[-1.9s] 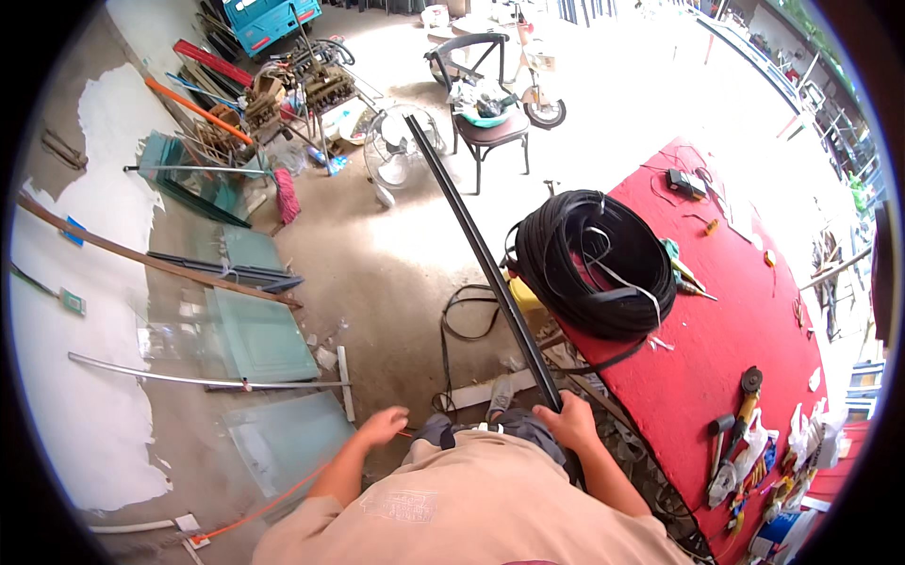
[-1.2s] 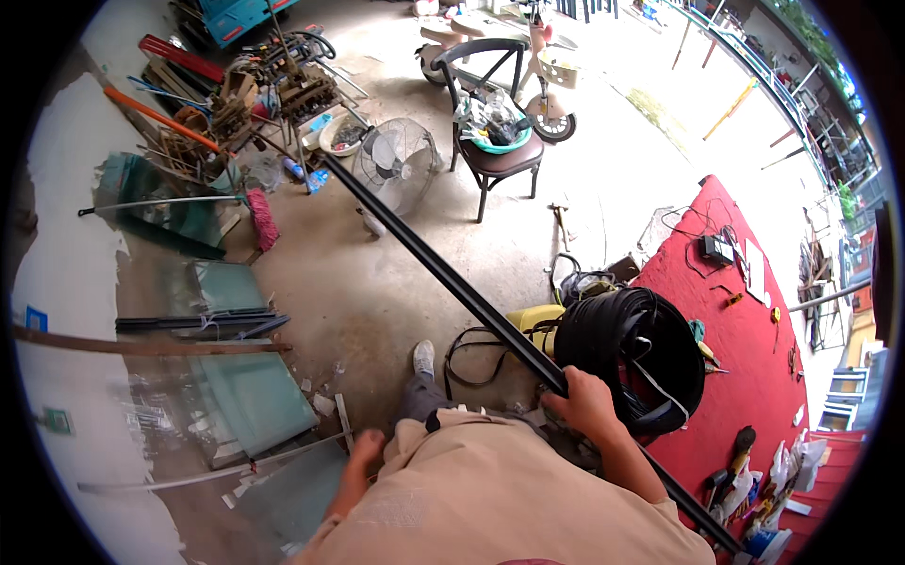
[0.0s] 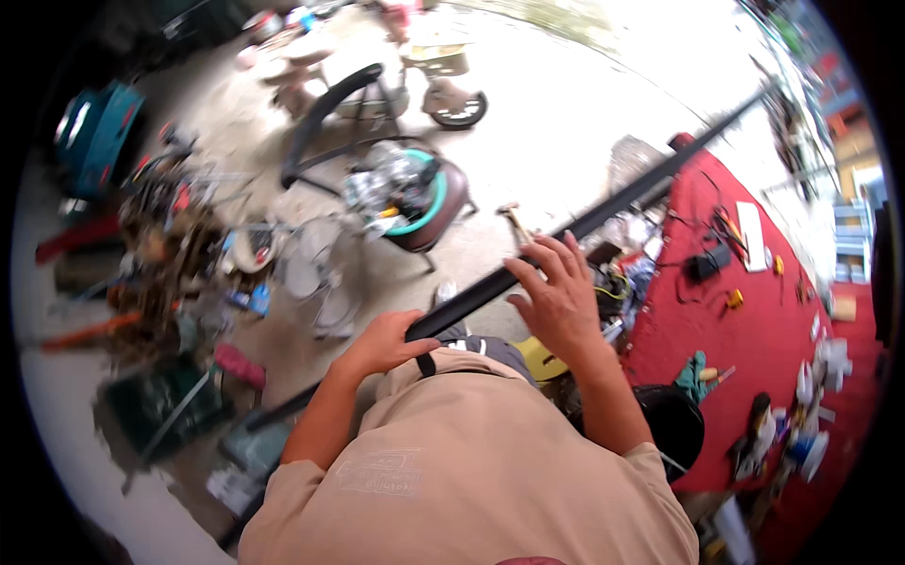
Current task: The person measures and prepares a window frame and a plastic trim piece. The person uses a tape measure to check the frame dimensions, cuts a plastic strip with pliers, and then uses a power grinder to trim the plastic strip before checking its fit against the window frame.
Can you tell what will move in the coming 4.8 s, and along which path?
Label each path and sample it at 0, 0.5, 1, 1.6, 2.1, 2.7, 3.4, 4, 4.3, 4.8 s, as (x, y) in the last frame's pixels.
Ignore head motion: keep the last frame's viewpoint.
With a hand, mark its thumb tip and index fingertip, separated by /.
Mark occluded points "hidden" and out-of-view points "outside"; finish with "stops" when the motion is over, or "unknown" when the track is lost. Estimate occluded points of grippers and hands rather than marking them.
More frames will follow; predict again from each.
long dark gray plastic trim strip: (488, 290) (488, 129) (553, 60) (609, 33) (650, 12) (703, 14) (740, 35) (779, 76) (789, 88) (806, 111)
left hand: (437, 348)/(425, 330) (480, 149)/(473, 153) (545, 79)/(536, 82) (612, 41)/(601, 43) (653, 17)/(645, 17) (708, 18)/(700, 16) (742, 30)/(741, 38) (779, 73)/(777, 78) (788, 85)/(787, 89) (806, 111)/(804, 113)
right hand: (519, 296)/(513, 265) (580, 268)/(590, 253) (617, 186)/(622, 184) (670, 96)/(672, 99) (660, 189)/(654, 194) (730, 146)/(727, 149) (730, 142)/(728, 143) (763, 180)/(760, 181) (762, 175)/(760, 176) (782, 179)/(779, 184)

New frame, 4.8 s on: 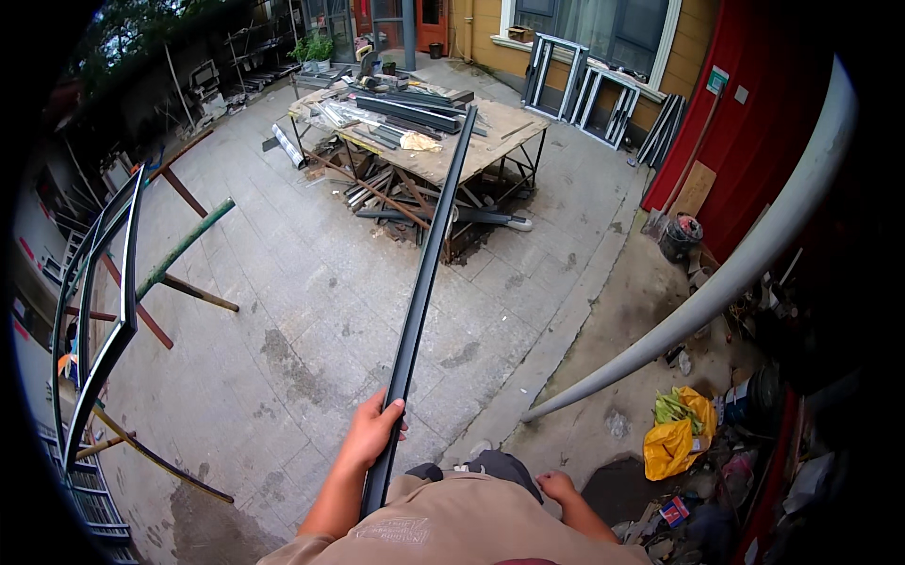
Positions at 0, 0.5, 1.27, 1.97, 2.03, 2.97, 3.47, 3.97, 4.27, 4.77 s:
long dark gray plastic trim strip: (397, 388) (455, 259) (534, 169) (567, 128) (565, 122) (565, 102) (543, 82) (516, 70) (490, 69) (445, 75)
left hand: (399, 403)/(404, 406) (460, 271)/(458, 275) (543, 179)/(534, 177) (575, 133)/(565, 133) (574, 127)/(565, 126) (576, 102)/(563, 105) (553, 81)/(542, 84) (525, 69)/(512, 73) (500, 67)/(487, 73) (456, 73)/(442, 79)
right hand: (533, 479)/(538, 480) (539, 371)/(540, 372) (595, 343)/(594, 348) (622, 281)/(622, 288) (621, 273)/(620, 284) (625, 155)/(625, 157) (602, 147)/(603, 150) (556, 110)/(558, 112) (524, 97)/(525, 100) (485, 90)/(486, 94)

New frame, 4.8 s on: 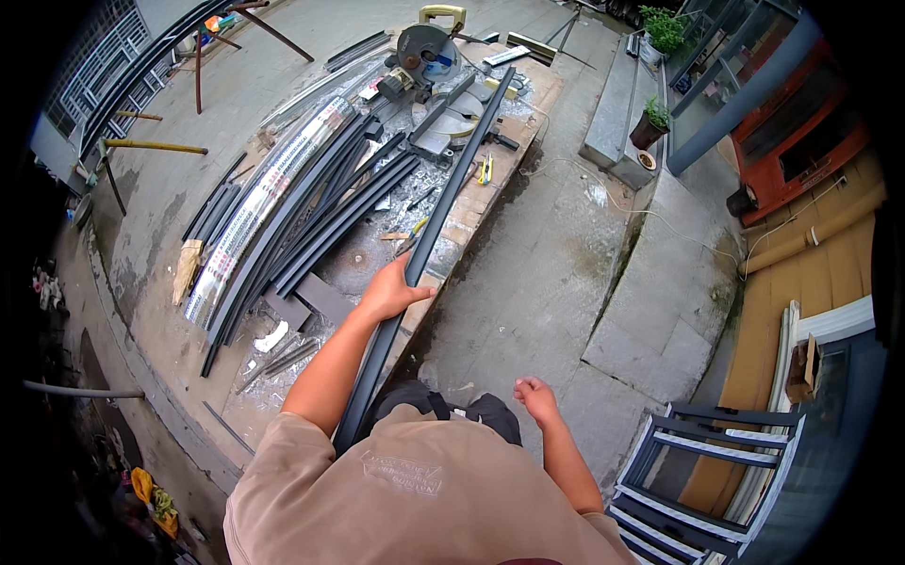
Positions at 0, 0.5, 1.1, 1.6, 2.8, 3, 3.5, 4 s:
long dark gray plastic trim strip: (417, 261) (391, 258) (385, 272) (380, 295) stops
pliers with blue and yellow handles: (413, 233) (413, 233) (413, 233) (422, 241) (407, 297) (404, 297) (397, 294) (378, 284)
left hand: (432, 295)/(405, 257) (385, 278)/(377, 282) (364, 283)/(362, 284) (362, 342)/(333, 337) (366, 328)/(351, 341) (368, 329)/(352, 342) (369, 328)/(356, 343) (371, 325)/(362, 342)
right hand: (517, 383)/(514, 386) (474, 303)/(476, 295) (431, 238)/(422, 233) (442, 254)/(445, 238) (427, 315)/(440, 317) (421, 311)/(432, 315) (412, 305)/(428, 310) (394, 291)/(409, 295)

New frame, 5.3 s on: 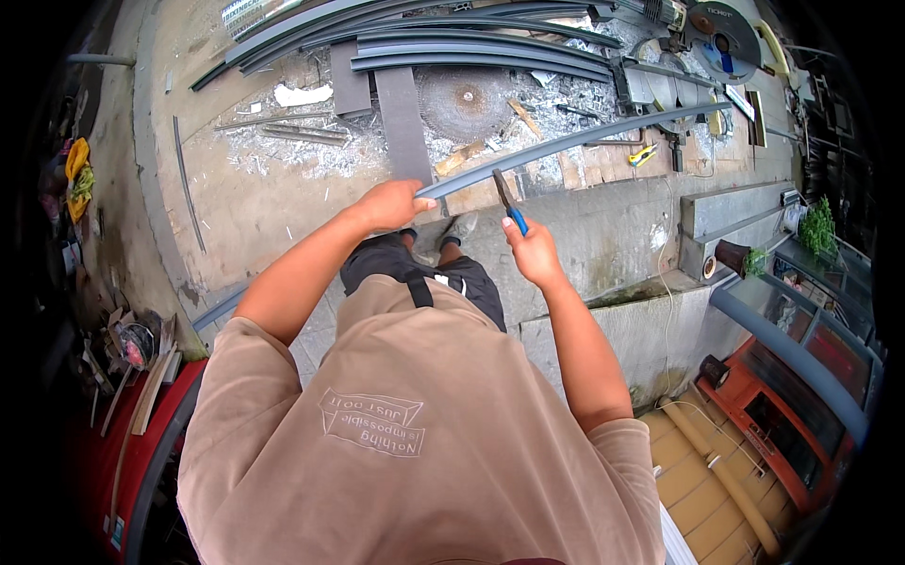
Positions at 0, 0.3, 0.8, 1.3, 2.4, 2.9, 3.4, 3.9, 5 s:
long dark gray plastic trim strip: (488, 171) (492, 172) (501, 169) (504, 210) (515, 336) (486, 353) (344, 403) (192, 408) (70, 338)
pliers with blue and yellow handles: (512, 210) (527, 207) (562, 223) (546, 253) (522, 240) (508, 211) (508, 211) (508, 211) hidden
left hand: (437, 204)/(416, 203) (439, 210)/(418, 199) (443, 197)/(423, 219) (458, 230)/(434, 239) (450, 388)/(428, 375) (414, 409)/(394, 397) (301, 429)/(293, 417) (195, 428)/(217, 422) (106, 373)/(121, 365)
right hand: (507, 221)/(512, 240) (509, 207)/(522, 235) (517, 225)/(523, 246) (506, 251)/(514, 269) (500, 199)/(486, 209) (486, 178)/(495, 171) (456, 330)/(437, 268) (198, 429)/(171, 351) (54, 356)/(54, 333)

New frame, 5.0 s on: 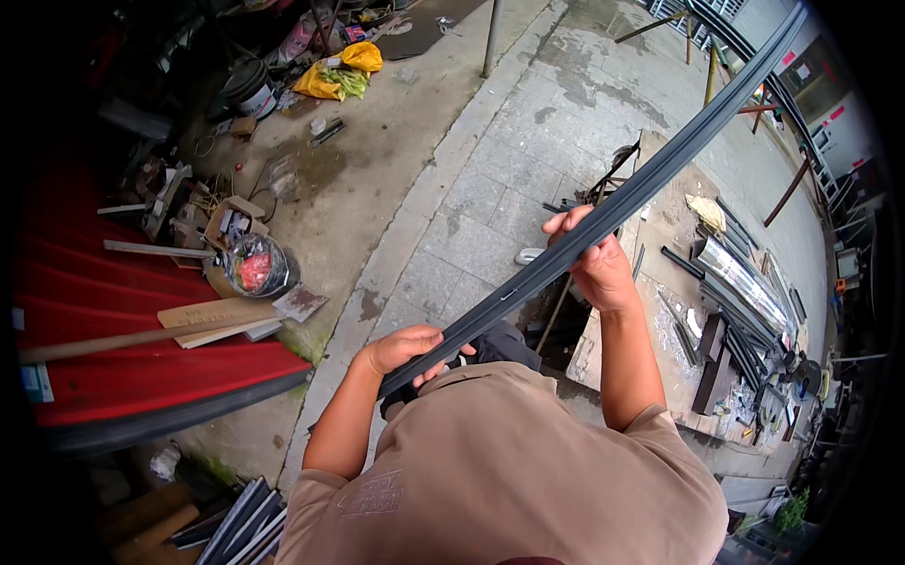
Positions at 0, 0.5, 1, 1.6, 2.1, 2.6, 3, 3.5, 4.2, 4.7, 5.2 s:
long dark gray plastic trim strip: (552, 263) (637, 167) (646, 96) (655, 71) (656, 29) (662, 14) (660, 12) outside outside outside outside
left hand: (441, 334)/(466, 350) (396, 216)/(398, 214) (383, 233)/(386, 238) (458, 77)/(458, 82) (479, 96)/(478, 102) (524, 30)/(523, 34) (551, 22)/(550, 26) (550, 16)/(549, 20) outside/(552, 0) outside outside
right hand: (591, 255)/(567, 225) (607, 146)/(610, 138) (614, 91)/(626, 89) (639, 61)/(646, 64) (644, 24)/(651, 24) (652, 10)/(659, 12) (648, 4)/(654, 6) outside outside outside outside

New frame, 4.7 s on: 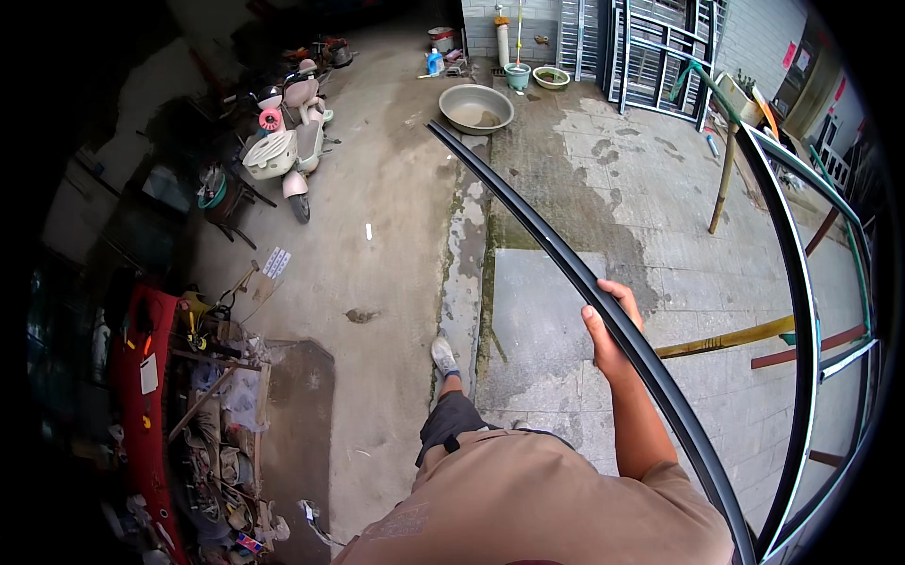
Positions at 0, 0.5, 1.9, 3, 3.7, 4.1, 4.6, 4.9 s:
long dark gray plastic trim strip: (614, 314) (542, 171) (552, 48) (636, 52) (700, 64) (717, 80) (738, 102) (739, 117)
left hand: (413, 492)/(417, 492) (325, 288)/(329, 288) (368, 108)/(370, 111) (516, 58)/(516, 62) (585, 68)/(584, 72) (659, 61)/(659, 65) (661, 82)/(658, 84) (698, 101)/(696, 102)
right hand: (586, 308)/(602, 284) (518, 163)/(534, 151) (546, 42)/(557, 45) (635, 48)/(643, 53) (702, 61)/(708, 67) (722, 79)/(725, 86) (745, 103)/(746, 112) (748, 119)/(745, 128)

